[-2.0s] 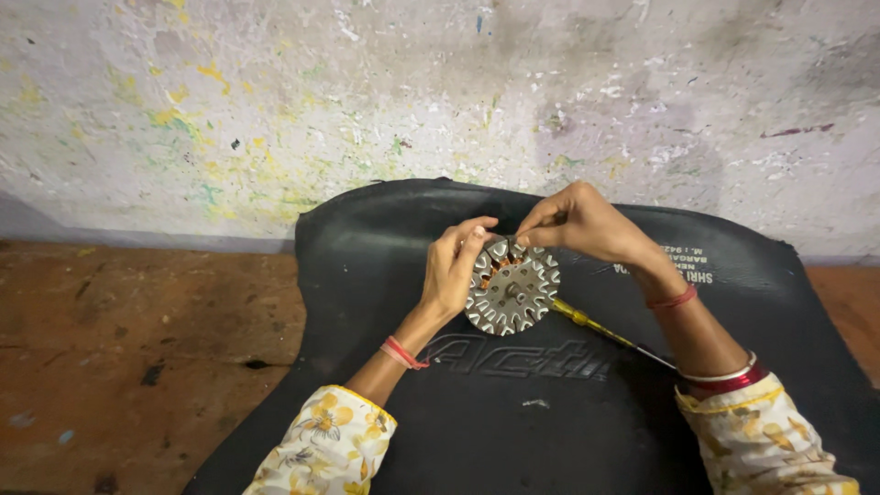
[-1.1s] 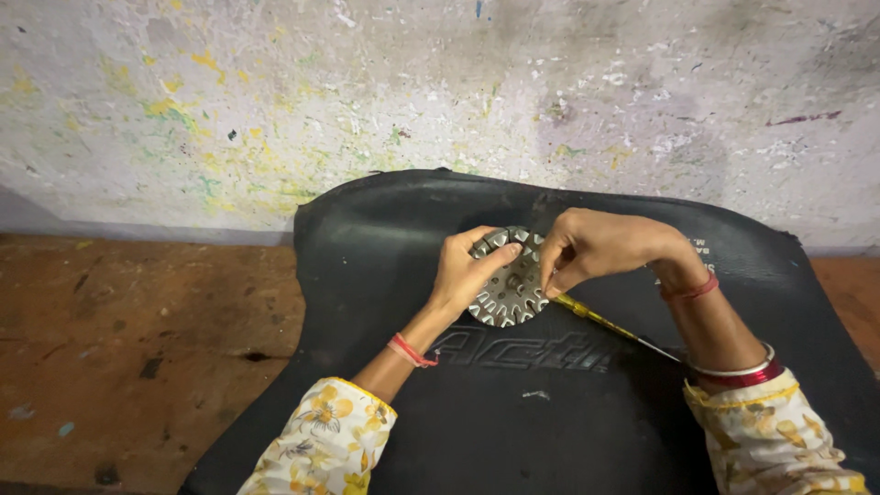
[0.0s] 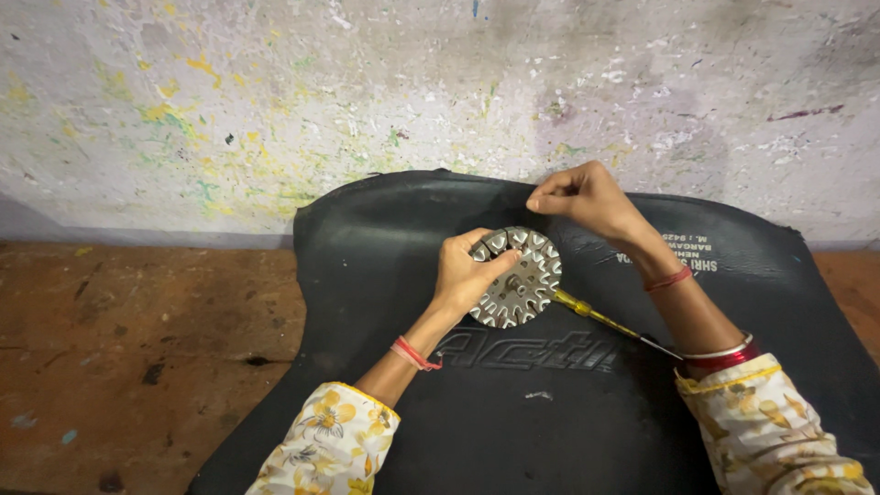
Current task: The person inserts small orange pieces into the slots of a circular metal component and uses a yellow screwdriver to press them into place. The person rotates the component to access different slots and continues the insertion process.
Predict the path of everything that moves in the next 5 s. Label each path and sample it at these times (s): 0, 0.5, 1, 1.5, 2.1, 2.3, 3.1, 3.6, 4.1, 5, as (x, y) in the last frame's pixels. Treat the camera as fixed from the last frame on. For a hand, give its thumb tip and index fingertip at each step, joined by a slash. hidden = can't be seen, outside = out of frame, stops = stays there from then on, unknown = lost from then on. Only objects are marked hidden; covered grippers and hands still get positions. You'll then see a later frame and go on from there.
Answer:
left hand: (516, 254)/(512, 246) (491, 235)/(509, 239) (491, 256)/(497, 231) (497, 245)/(493, 225) (513, 251)/(501, 228) (514, 256)/(503, 230) (513, 258)/(506, 228) (489, 235)/(490, 199) (502, 239)/(497, 209) (485, 227)/(512, 232)
right hand: (534, 209)/(533, 206) (523, 233)/(512, 231) (528, 222)/(530, 221) (530, 244)/(520, 237) (548, 302)/(537, 297) (552, 266)/(540, 260) (526, 226)/(520, 224) (529, 217)/(530, 220) (526, 232)/(520, 225) (541, 257)/(531, 249)

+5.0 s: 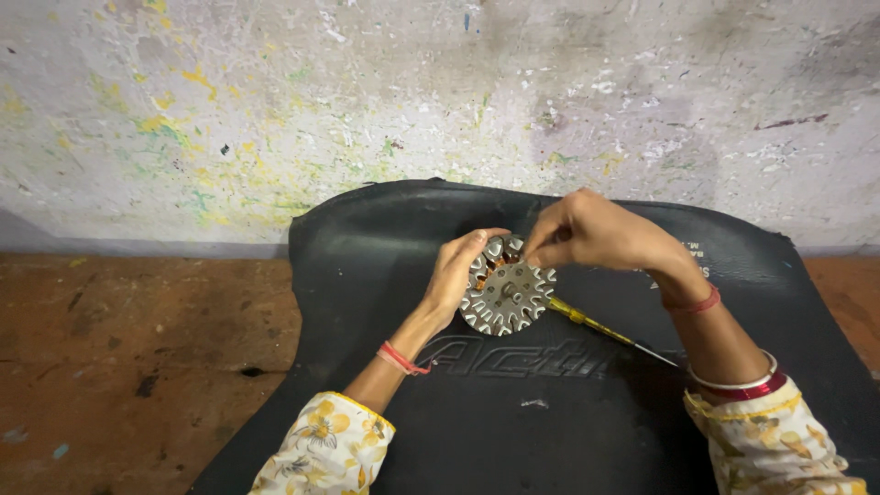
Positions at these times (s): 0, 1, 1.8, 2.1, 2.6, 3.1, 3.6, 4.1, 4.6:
left hand: (481, 234)/(508, 238) (486, 236)/(505, 240) (510, 260)/(500, 236) (509, 264)/(503, 236) (507, 271)/(504, 263) (514, 279)/(516, 266) (516, 281)/(521, 263) (477, 226)/(503, 217) (496, 219)/(504, 217)
right hand: (536, 263)/(527, 254) (535, 243)/(525, 237) (551, 280)/(538, 273) (558, 278)/(547, 272) (541, 290)/(531, 285) (541, 243)/(536, 237) (530, 229)/(525, 225) (518, 230)/(513, 236) (508, 223)/(503, 217)

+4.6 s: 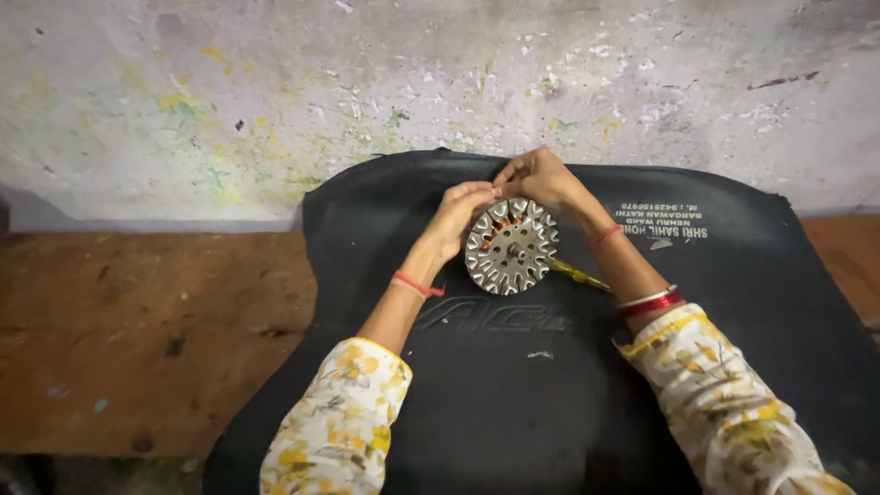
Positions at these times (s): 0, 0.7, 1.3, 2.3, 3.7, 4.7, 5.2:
left hand: (489, 189)/(496, 187) (492, 190)/(503, 192) (483, 194)/(490, 199) (471, 193)/(488, 202) (479, 197)/(490, 204) (499, 217)/(493, 208) (500, 218)/(489, 202)
right hand: (499, 191)/(495, 186) (494, 180)/(495, 169) (519, 200)/(516, 190) (531, 224)/(521, 216) (493, 187)/(495, 181) (524, 249)/(513, 244) (563, 217)/(560, 211)

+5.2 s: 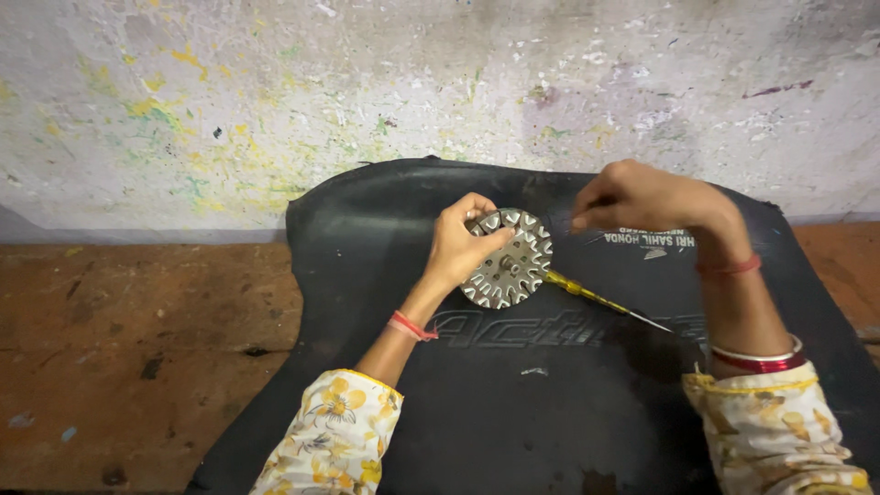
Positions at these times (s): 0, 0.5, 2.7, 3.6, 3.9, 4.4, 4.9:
left hand: (508, 229)/(497, 212) (546, 259)/(541, 250) (534, 254)/(534, 248) (540, 287)/(537, 263) (517, 269)/(523, 238) (521, 269)/(527, 238) (525, 272)/(529, 251)
right hand: (576, 228)/(572, 222) (578, 248)/(570, 242) outside/(627, 3) (530, 255)/(520, 251) (545, 241)/(539, 242) (520, 199)/(520, 196) (523, 199)/(522, 196)

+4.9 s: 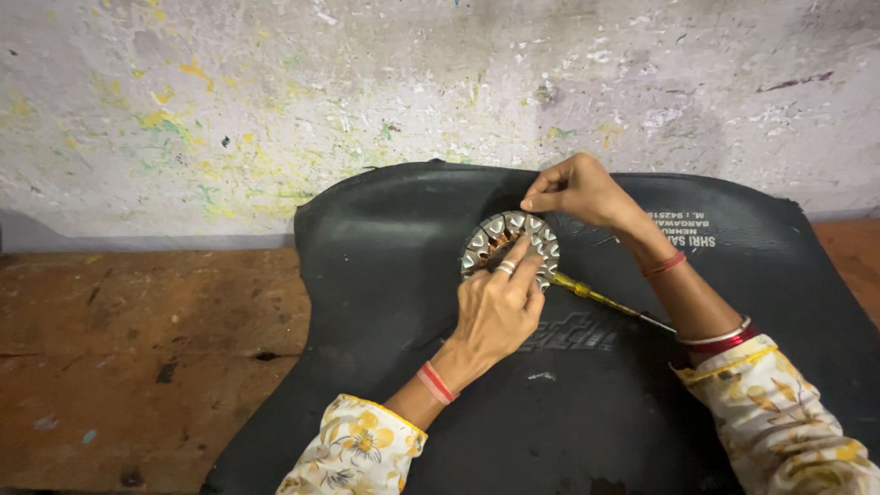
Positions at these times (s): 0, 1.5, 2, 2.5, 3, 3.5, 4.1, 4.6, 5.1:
left hand: (532, 281)/(536, 259) (479, 237)/(484, 214) (460, 219)/(486, 225) (502, 246)/(500, 224) (505, 253)/(504, 229) (504, 256)/(502, 227) (521, 278)/(521, 263) (524, 278)/(522, 263) (538, 284)/(531, 276)
right hand: (530, 205)/(529, 203) (524, 242)/(516, 232) (537, 264)/(525, 254) (565, 305)/(545, 299) (576, 327)/(560, 326) (586, 321)/(564, 318) (604, 265)/(581, 259) (529, 182)/(528, 179) (520, 197)/(517, 195)

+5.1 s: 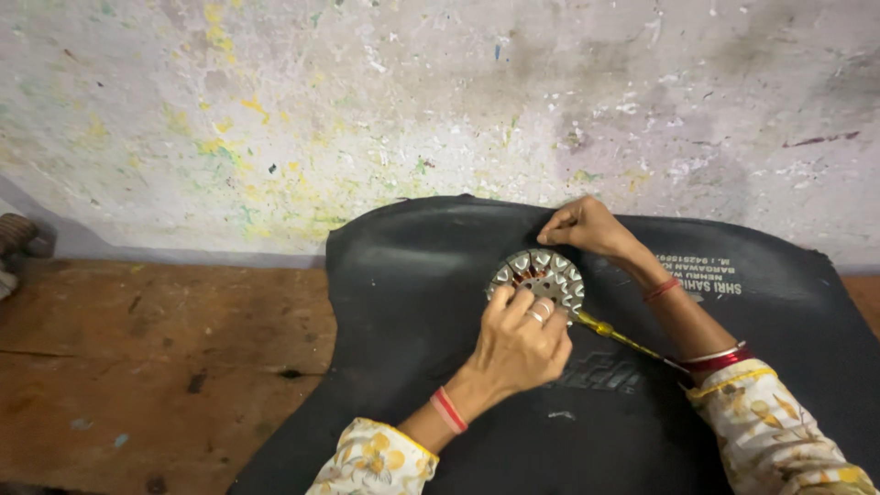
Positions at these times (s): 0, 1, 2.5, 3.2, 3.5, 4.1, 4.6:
round slotted metal stator with copper coils: (535, 293) (539, 317) (538, 322) (534, 312) (535, 315) (538, 315) (530, 314)
left hand: (563, 326)/(557, 318) (516, 241)/(550, 243) (521, 290)/(514, 272) (517, 267)/(525, 270) (518, 271)/(522, 265) (540, 287)/(534, 270) (538, 297)/(536, 276)
right hand: (547, 237)/(543, 234) (540, 251)/(535, 249) (555, 286)/(545, 277) (584, 347)/(561, 335) (585, 355)/(564, 343) (607, 387)/(587, 377) (617, 373)/(595, 362)

